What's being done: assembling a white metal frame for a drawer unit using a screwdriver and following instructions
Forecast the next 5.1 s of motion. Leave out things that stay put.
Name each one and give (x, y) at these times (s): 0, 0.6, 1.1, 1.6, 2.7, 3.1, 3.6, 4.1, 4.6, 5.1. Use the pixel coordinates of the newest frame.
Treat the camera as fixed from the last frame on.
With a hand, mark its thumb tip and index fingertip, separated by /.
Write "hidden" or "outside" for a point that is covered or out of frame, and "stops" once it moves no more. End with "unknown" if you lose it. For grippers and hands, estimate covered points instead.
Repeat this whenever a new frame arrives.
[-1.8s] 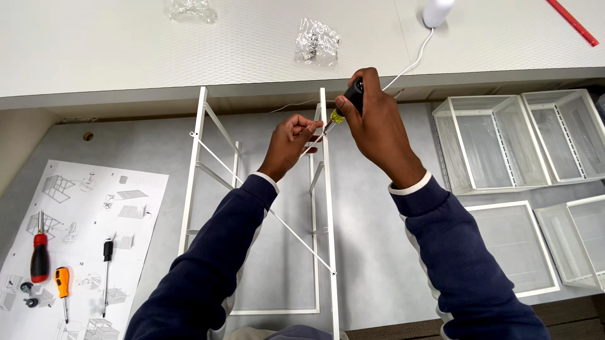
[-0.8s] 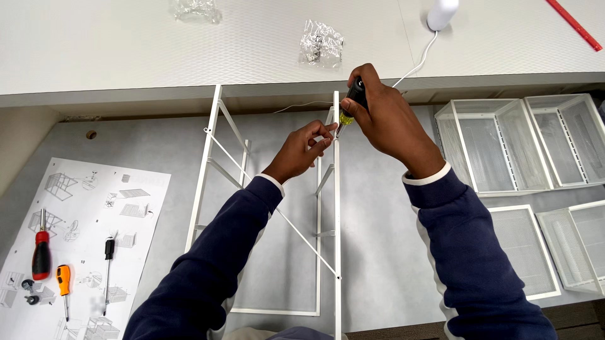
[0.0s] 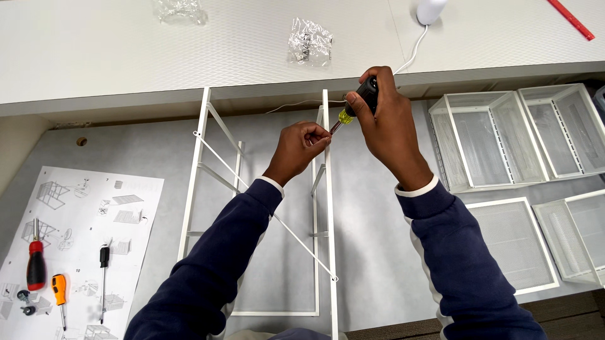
black and yellow-green screwdriver: (353, 110) (353, 102) (368, 104) (370, 105) (351, 101) (349, 101) (346, 98) (344, 100) (349, 100) (350, 100)
right hand: (350, 91)/(364, 82) (354, 84)/(364, 76) (379, 80)/(389, 75) (378, 82)/(388, 77) (347, 83)/(358, 74) (346, 82)/(358, 74) (340, 80)/(352, 71) (338, 81)/(349, 72) (345, 80)/(357, 73) (348, 79)/(359, 71)

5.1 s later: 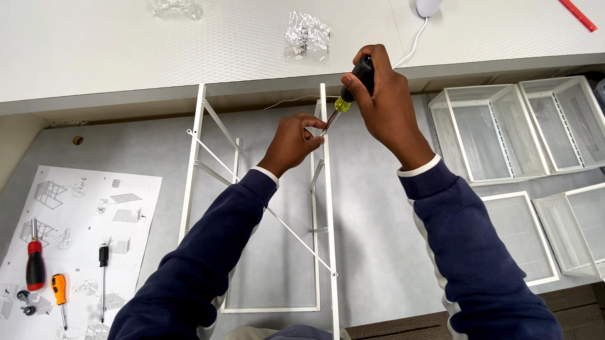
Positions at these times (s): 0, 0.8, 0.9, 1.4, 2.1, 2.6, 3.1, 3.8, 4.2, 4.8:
black and yellow-green screwdriver: (348, 95) (345, 97) (344, 97) (340, 102) (335, 96) (335, 100) (344, 100) stops
left hand: (322, 139)/(328, 128) (332, 147)/(327, 123) (333, 148)/(328, 125) (329, 145)/(328, 122) (329, 146)/(327, 124) (329, 145)/(326, 122) (329, 145)/(328, 124) (330, 143)/(328, 124) (329, 144)/(328, 122) (326, 138)/(327, 121)
right hand: (346, 74)/(357, 65) (340, 81)/(349, 69) (342, 84)/(344, 68) (333, 86)/(334, 72) (344, 75)/(341, 60) (333, 75)/(332, 65) (341, 56)/(356, 70) (331, 68)/(349, 71) (340, 82)/(344, 61) (337, 74)/(352, 74)

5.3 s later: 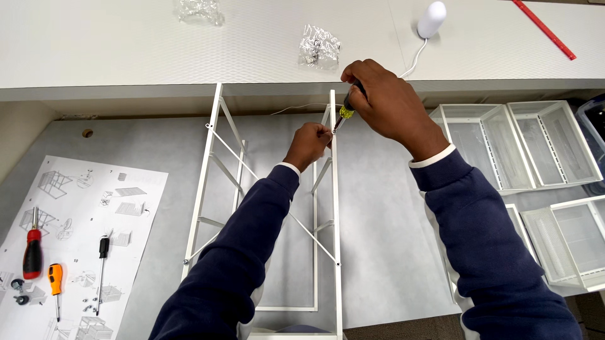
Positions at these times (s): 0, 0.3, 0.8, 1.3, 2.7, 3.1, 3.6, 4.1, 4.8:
black and yellow-green screwdriver: (349, 106) (346, 105) (356, 103) (346, 109) (377, 101) (374, 152) (350, 251) (262, 298) (212, 335)
left hand: (329, 134)/(333, 142) (329, 134)/(333, 140) (330, 135)/(332, 140) (328, 134)/(332, 142) (315, 134)/(315, 140) (263, 165)/(271, 150) (96, 285)/(102, 273) (102, 316)/(92, 309) (103, 306)/(99, 305)
right hand: (357, 90)/(347, 84) (352, 89)/(338, 84) (355, 79)/(365, 86) (351, 88)/(341, 82) (387, 78)/(392, 79) (406, 145)/(410, 142) (378, 270)/(378, 259) (288, 314)/(293, 304) outside/(244, 339)

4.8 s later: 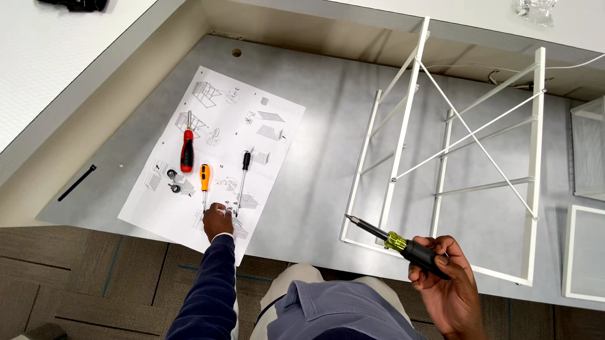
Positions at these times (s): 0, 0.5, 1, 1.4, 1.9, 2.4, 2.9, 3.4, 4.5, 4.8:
black and yellow-green screwdriver: (403, 246) (396, 255) (394, 256) (401, 252) (425, 255) (456, 255) (458, 247) (508, 253) outside outside
small metal screw: hidden hidden hidden hidden (378, 215) (411, 211) (423, 200) (489, 208) (533, 215) (530, 216)
left hand: (228, 211)/(225, 209) (231, 208)/(224, 206) (223, 208)/(213, 204) (280, 190)/(277, 184) (375, 207)/(376, 205) (409, 208)/(408, 208) (424, 199)/(422, 196) (491, 207)/(485, 204) (527, 216)/(526, 215) (526, 217)/(527, 215)
right hand: (437, 259)/(439, 257) (429, 270)/(433, 270) (425, 274)/(433, 275) (432, 271)/(437, 270) (460, 278)/(462, 278) (490, 278)/(490, 278) (489, 268)/(486, 263) (540, 276)/(542, 267) outside outside

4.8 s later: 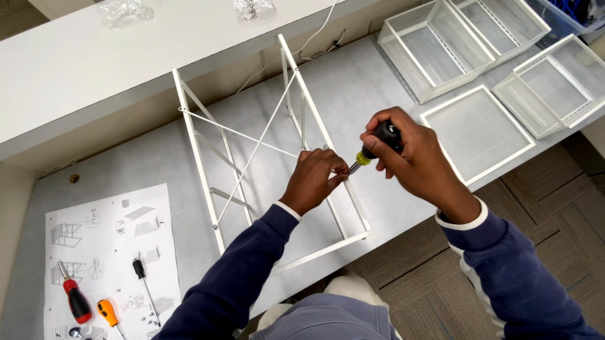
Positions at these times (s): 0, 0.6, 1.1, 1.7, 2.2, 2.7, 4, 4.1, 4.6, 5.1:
black and yellow-green screwdriver: (372, 149) (355, 154) (351, 158) (373, 151) (360, 155) (362, 153) (365, 159) (365, 161) (358, 156) (363, 157)
right hand: (368, 138)/(372, 130) (351, 148)/(346, 133) (351, 157)/(339, 141) (395, 142)/(373, 125) (338, 163)/(357, 144) (366, 125)/(368, 131) (372, 153)/(361, 130) (362, 154)/(364, 134) (355, 152)/(348, 132) (358, 140)/(361, 131)

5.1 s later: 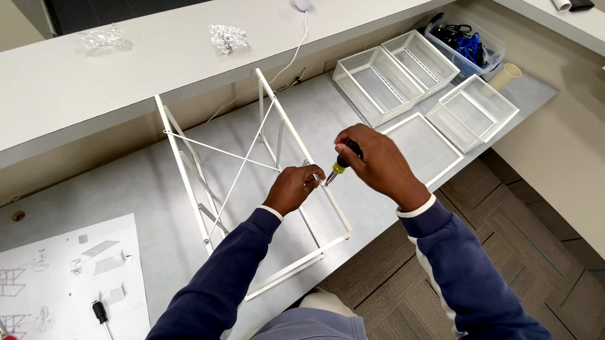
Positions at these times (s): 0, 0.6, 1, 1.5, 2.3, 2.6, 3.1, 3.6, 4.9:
left hand: (317, 183)/(322, 178) (316, 183)/(322, 179) (316, 182)/(322, 179) (317, 182)/(322, 178) (317, 183)/(322, 178) (317, 182)/(322, 179) (317, 183)/(322, 178) (317, 185)/(324, 177) (302, 222)/(302, 198)
right hand: (337, 147)/(338, 140) (341, 153)/(341, 149) (339, 146)/(352, 143) (341, 161)/(332, 146) (351, 152)/(348, 140) (346, 147)/(351, 140) (359, 149)/(348, 139) (349, 155)/(352, 145) (334, 163)/(348, 142)

